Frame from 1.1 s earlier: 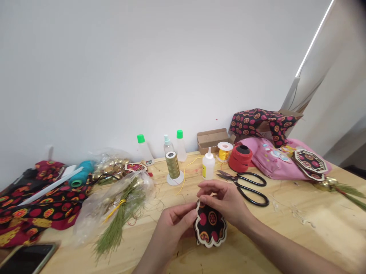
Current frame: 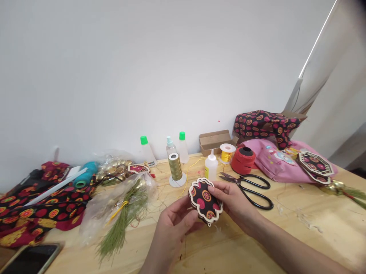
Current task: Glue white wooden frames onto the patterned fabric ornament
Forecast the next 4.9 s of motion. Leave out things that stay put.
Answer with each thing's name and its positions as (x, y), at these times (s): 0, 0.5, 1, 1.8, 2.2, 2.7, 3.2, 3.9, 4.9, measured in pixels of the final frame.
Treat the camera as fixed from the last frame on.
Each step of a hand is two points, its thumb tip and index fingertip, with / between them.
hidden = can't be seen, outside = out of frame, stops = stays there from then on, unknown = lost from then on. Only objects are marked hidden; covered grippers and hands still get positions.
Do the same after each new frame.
flower-shaped patterned fabric ornament with white wooden frame: (205, 201) (207, 206) (207, 209) (208, 209) (206, 205) (194, 193) (194, 193) (192, 200) (192, 200)
left hand: (199, 208)/(198, 194) (210, 217)/(204, 200) (212, 222)/(206, 201) (207, 219)/(203, 199) (197, 208)/(198, 198) (186, 199)/(183, 190) (186, 199)/(182, 191) (187, 202)/(182, 187) (154, 187)/(152, 187)
right hand: (207, 186)/(199, 188) (204, 191)/(198, 196) (201, 192)/(199, 199) (203, 189)/(199, 195) (206, 188)/(200, 184) (203, 203)/(198, 179) (203, 199)/(197, 182) (204, 209)/(195, 191) (204, 202)/(196, 191)

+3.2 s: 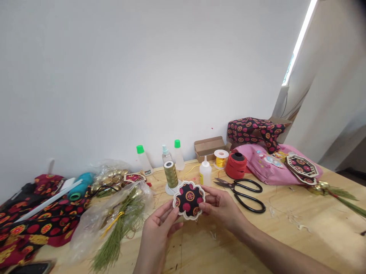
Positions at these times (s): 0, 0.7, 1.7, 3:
flower-shaped patterned fabric ornament with white wooden frame: (189, 200) (187, 207) (187, 207) (177, 207)
left hand: (181, 206)/(178, 198) (181, 209)/(177, 194) (150, 196)/(148, 196) (180, 212)/(173, 195)
right hand: (197, 206)/(192, 189) (198, 215)/(189, 198) (198, 208)/(191, 198) (201, 252)/(195, 224)

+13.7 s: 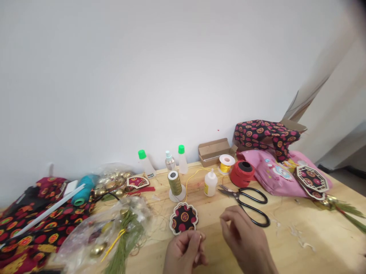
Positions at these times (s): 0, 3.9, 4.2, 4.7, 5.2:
white glue bottle with yellow label: (210, 183) (215, 197) (218, 193) (212, 193) (221, 192)
small gold bead: (202, 236) (180, 220) (171, 218) (179, 218) (183, 224)
left hand: (202, 230)/(206, 243) (178, 219)/(177, 214) (172, 217)/(170, 216) (178, 220)/(175, 215) (183, 224)/(182, 220)
right hand: (227, 220)/(221, 226) (219, 194)/(208, 184) (226, 198)/(224, 183) (220, 188)/(217, 187) (214, 195)/(213, 197)

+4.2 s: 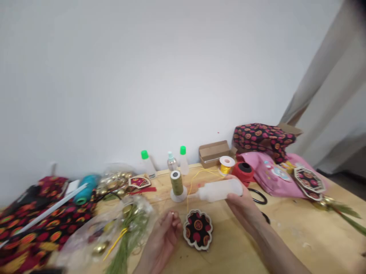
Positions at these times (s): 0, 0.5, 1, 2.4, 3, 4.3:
white glue bottle with yellow label: (220, 190) (214, 190) (222, 190) (215, 197) (210, 207) (211, 206)
small gold bead: (173, 215) (181, 216) (185, 221) hidden hidden hidden
left hand: (174, 214)/(173, 214) (180, 218)/(177, 213) (185, 221)/(184, 218) (187, 221)/(185, 218) (191, 226)/(193, 226) outside
right hand: (226, 195)/(225, 181) (221, 185)/(218, 185) (215, 192)/(214, 195) (203, 204)/(209, 204) (200, 215)/(206, 212) (198, 215)/(206, 218)

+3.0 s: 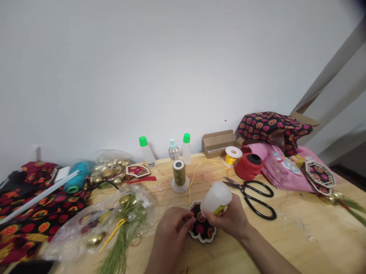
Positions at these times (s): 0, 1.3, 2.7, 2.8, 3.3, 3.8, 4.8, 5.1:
left hand: (195, 219)/(197, 219) (229, 272)/outside outside/(230, 273) outside (231, 273)/(230, 271) stops
right hand: (205, 208)/(212, 205) (203, 208)/(212, 212) (204, 215)/(204, 204) stops

